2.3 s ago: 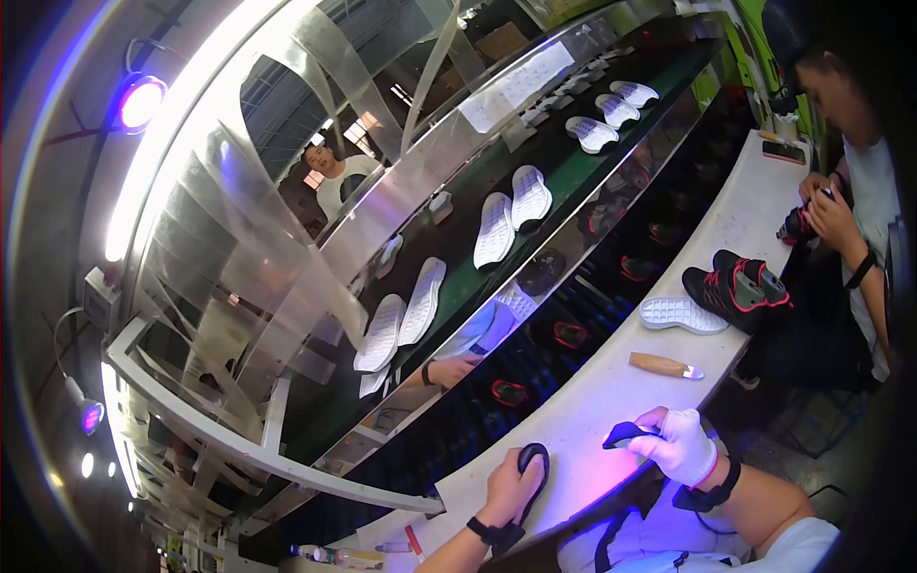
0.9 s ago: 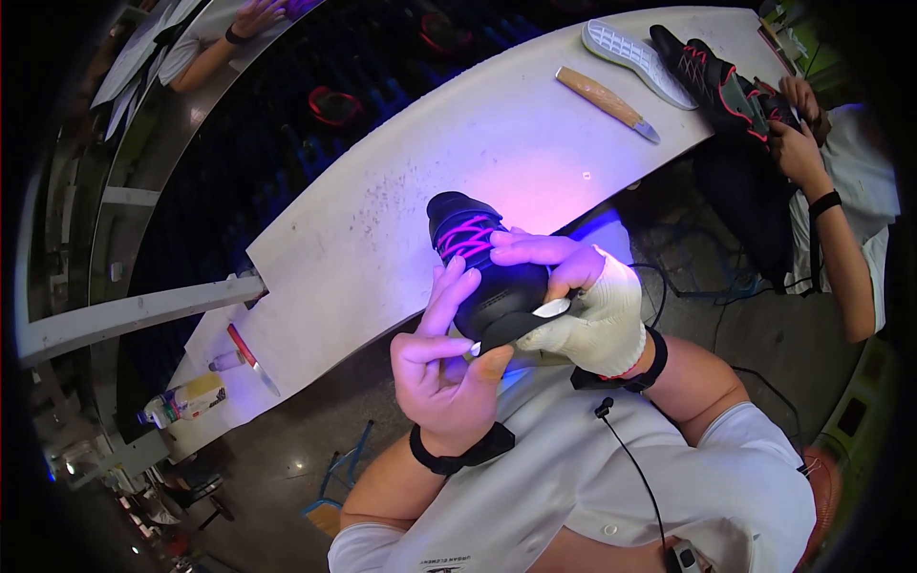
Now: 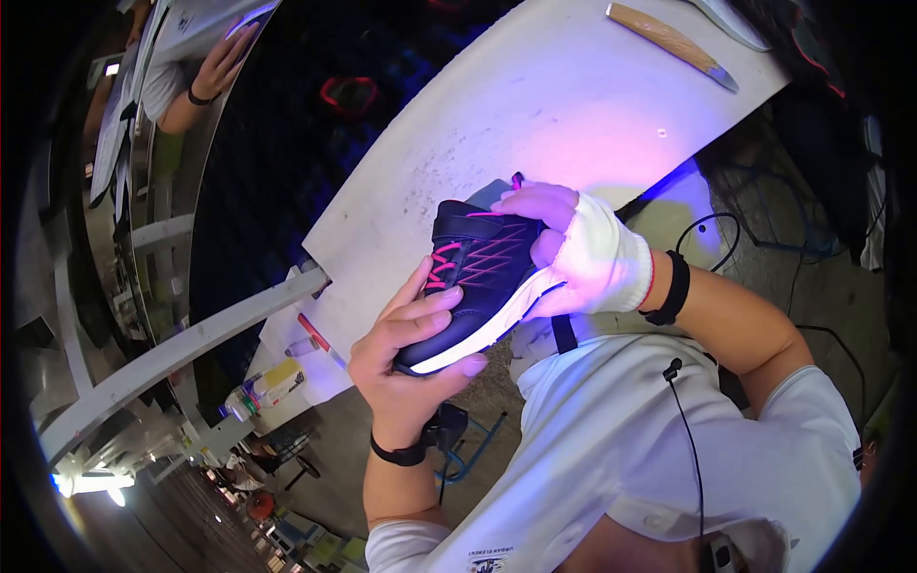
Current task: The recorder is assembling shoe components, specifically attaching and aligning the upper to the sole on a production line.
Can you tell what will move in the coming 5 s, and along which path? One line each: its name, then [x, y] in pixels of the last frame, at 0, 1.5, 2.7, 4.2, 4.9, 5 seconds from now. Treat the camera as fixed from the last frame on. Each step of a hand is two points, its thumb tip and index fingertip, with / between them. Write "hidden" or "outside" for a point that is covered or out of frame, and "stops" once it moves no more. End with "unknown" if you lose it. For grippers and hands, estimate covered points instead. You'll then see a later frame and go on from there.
black shoe upper with pink laces: [470, 279] [643, 187] [499, 177] [457, 247] hidden hidden
white sole with black tread: [490, 329] [673, 223] [570, 143] [514, 269] hidden hidden
white sole with black tread: [65, 210] [65, 210] [65, 210] [65, 210] [65, 210] [93, 206]
left hand: [490, 358]/[441, 304] [651, 242]/[630, 211] [550, 228]/[488, 143] [451, 323]/[395, 281] [110, 128]/[102, 130] [119, 199]/[122, 215]
right hand: [528, 308]/[551, 257] [691, 248]/[686, 175] [542, 78]/[518, 88] [572, 243]/[571, 139] [621, 100]/[630, 81] [603, 106]/[610, 85]

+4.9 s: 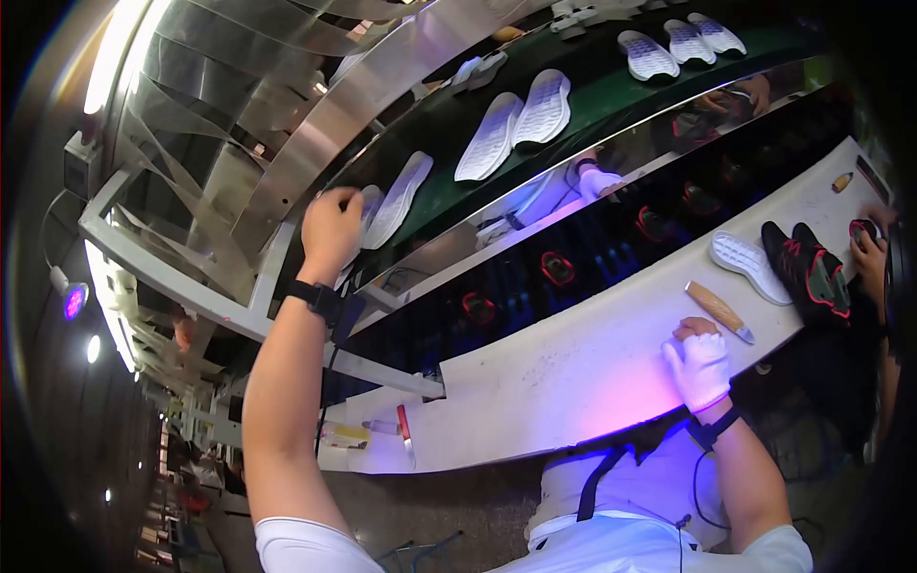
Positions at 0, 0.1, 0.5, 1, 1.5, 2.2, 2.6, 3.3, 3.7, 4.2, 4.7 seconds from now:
black shoe upper with pink laces: hidden hidden hidden hidden hidden hidden hidden [534, 394] [554, 397] [556, 389] [560, 379]
white sole with black tread: [367, 212] [330, 238] [397, 187] [431, 175] [432, 224] [634, 366] [614, 366] [634, 357] [679, 392] [672, 392] [670, 392]
white sole with black tread: [398, 199] [398, 199] [435, 164] [454, 150] stops
left hand: [363, 199]/[351, 191] [326, 243]/[315, 251] [389, 204]/[374, 212] [417, 231]/[417, 224] [445, 246]/[445, 238] [537, 328]/[530, 309] [401, 368]/[404, 368] [502, 405]/[499, 392] [560, 402]/[552, 370] [554, 411]/[536, 379] [584, 366]/[558, 360]
right hand: [671, 350]/[680, 337] [658, 354]/[666, 340] [659, 363]/[673, 348] [654, 356]/[666, 348] [654, 353]/[667, 350] [647, 369]/[654, 352] [618, 365]/[619, 362] [641, 433]/[641, 407] [679, 391]/[681, 371] [674, 395]/[667, 388] [670, 401]/[669, 391]

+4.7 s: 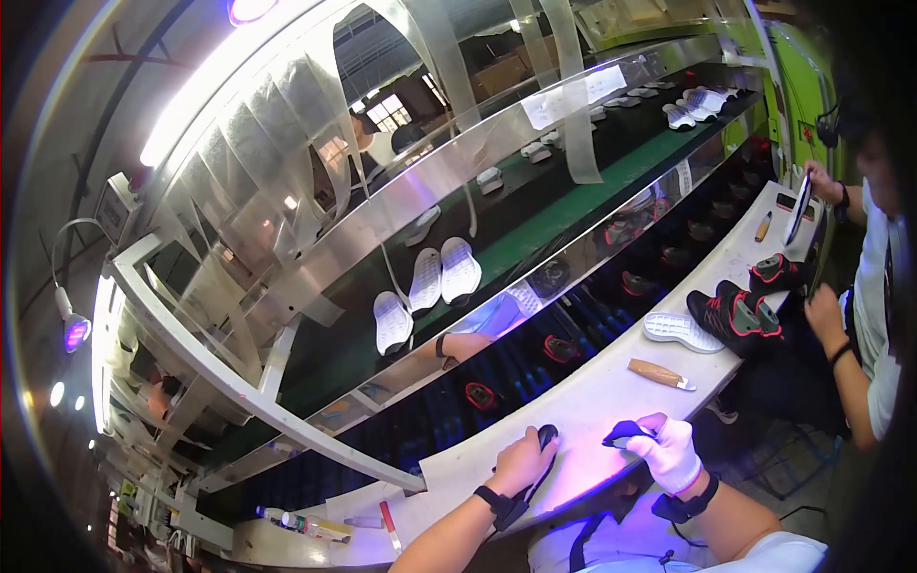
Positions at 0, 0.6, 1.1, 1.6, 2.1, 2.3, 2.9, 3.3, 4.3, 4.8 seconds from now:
black shoe upper with pink laces: [539, 456] [571, 474] [565, 480] [567, 466] [590, 445] [587, 448] [590, 461] stops
white sole with black tread: [628, 434] [631, 435] [637, 434] [638, 432] [615, 463] [600, 468] [601, 488] stops
left hand: [558, 442]/[535, 441] [572, 481]/[558, 458] [564, 501]/[549, 477] [562, 476]/[551, 454] [595, 468]/[571, 460] [580, 479]/[574, 466] [570, 501]/[572, 493] [581, 509]/[565, 495] [586, 507]/[566, 503] [580, 503]/[564, 497]
right hand: [631, 443]/[630, 438] [632, 440]/[638, 433] [641, 439]/[651, 430] [642, 438]/[653, 428] [619, 465]/[631, 452] [604, 469]/[627, 458] [597, 494]/[617, 475] [592, 496]/[612, 477] [592, 503]/[612, 479] [588, 502]/[614, 478]

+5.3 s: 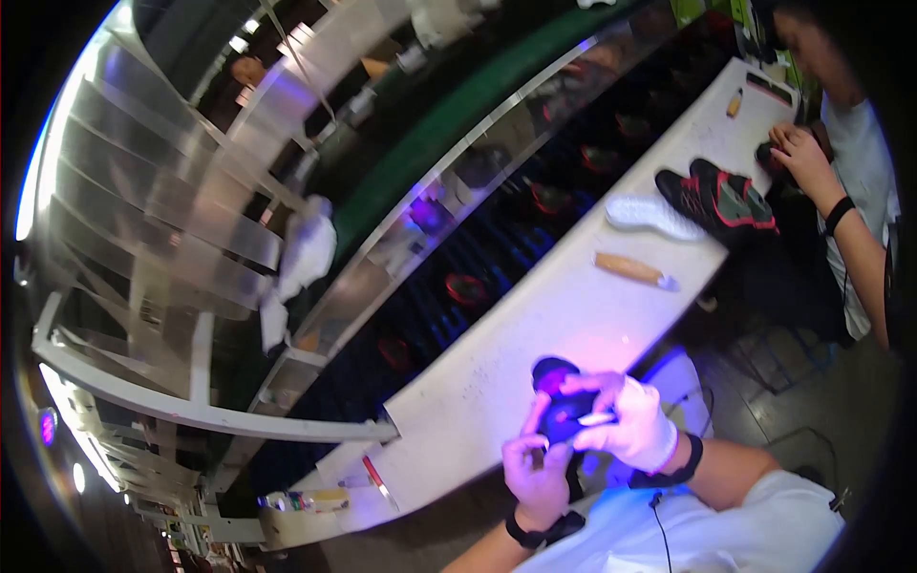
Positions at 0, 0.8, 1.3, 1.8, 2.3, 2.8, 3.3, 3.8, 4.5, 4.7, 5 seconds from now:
black shoe upper with pink laces: [565, 398] [562, 401] [546, 405] [530, 426] [524, 426] [600, 392] [620, 368] [616, 359] [521, 369] [517, 366] [512, 359]
white sole with black tread: [580, 427] [581, 436] [557, 440] [538, 458] [543, 449] [612, 432] [637, 391] [638, 374] [540, 343] [559, 330] [535, 345]
left hand: [563, 441]/[538, 441] [567, 457]/[535, 451] [507, 449]/[515, 429] [532, 476]/[506, 452] [529, 461]/[490, 418] [607, 444]/[583, 421] [624, 416]/[603, 400] [617, 399]/[603, 373] [550, 398]/[521, 343] [538, 388]/[512, 358] [546, 375]/[510, 360]
right hand: [570, 444]/[596, 412] [572, 455]/[600, 421] [571, 452]/[584, 419] [558, 456]/[575, 414] [549, 454]/[559, 427] [605, 465]/[602, 398] [664, 378]/[657, 341] [648, 388]/[647, 342] [513, 358]/[510, 333] [550, 276]/[536, 295] [499, 326]/[496, 332]

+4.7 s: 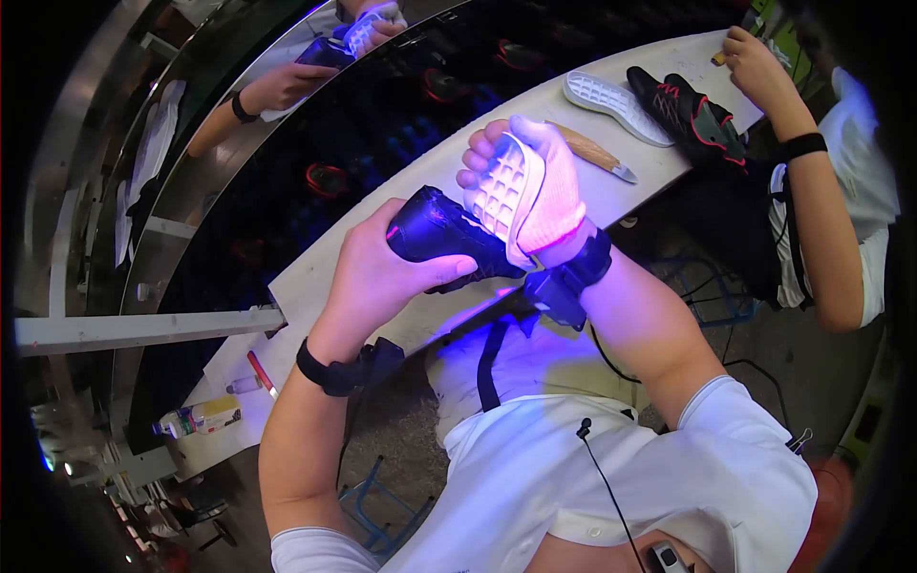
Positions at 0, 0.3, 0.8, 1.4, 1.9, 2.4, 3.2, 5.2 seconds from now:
black shoe upper with pink laces: [441, 236] [439, 224] [544, 302] [233, 221] hidden hidden hidden hidden
white sole with black tread: [507, 193] [474, 207] [581, 284] [313, 239] hidden hidden hidden hidden
white sole with black tread: hidden hidden hidden [58, 260] hidden hidden [255, 16] [518, 233]
white sole with black tread: hidden hidden hidden hidden hidden [140, 201] outside outside
left hand: [471, 266]/[436, 226] [484, 249]/[432, 228] [543, 334]/[528, 249] [250, 328]/[183, 298] [120, 58]/[122, 44] [128, 229]/[120, 255] [244, 76]/[240, 60] [360, 303]/[344, 288]
right hand: [503, 125]/[482, 145] [432, 173]/[424, 184] [603, 276]/[514, 225] [540, 210]/[548, 159] [545, 187]/[554, 176] [542, 194]/[555, 187] [511, 176]/[503, 137] [566, 302]/[542, 275]

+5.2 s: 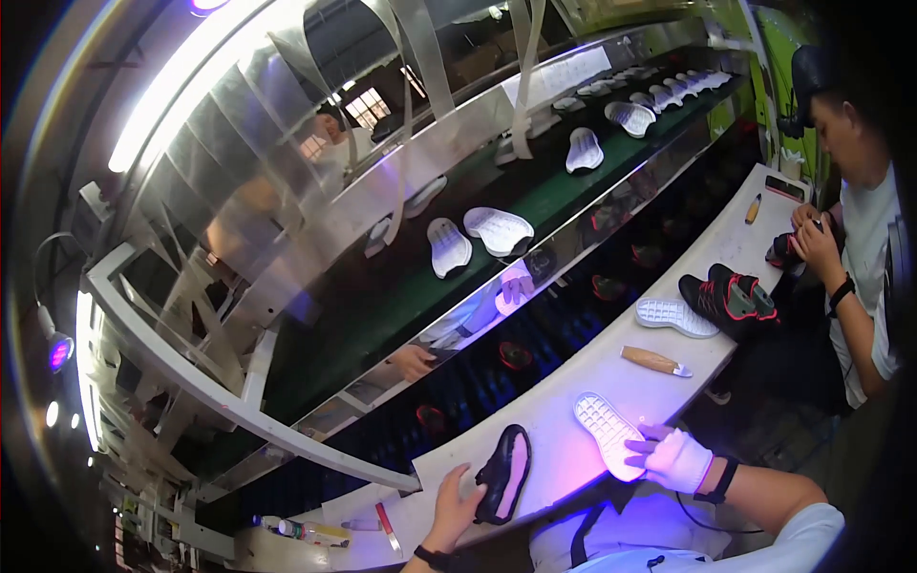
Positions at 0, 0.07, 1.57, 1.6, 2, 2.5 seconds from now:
black shoe upper with pink laces: [503, 473] [505, 472] [576, 474] [576, 475] [565, 475] [540, 491]
white sole with black tread: [610, 434] [610, 429] [602, 508] [601, 510] [572, 521] [535, 536]
left hand: [486, 482]/[473, 472] [497, 473]/[480, 460] [579, 512]/[554, 506] [578, 513]/[552, 507] [533, 497]/[545, 487] [534, 527]/[518, 502]
right hand: [643, 479]/[624, 461] [639, 467]/[623, 454] [591, 506]/[610, 487] [590, 507]/[610, 487] [575, 518]/[600, 494] [565, 516]/[585, 491]

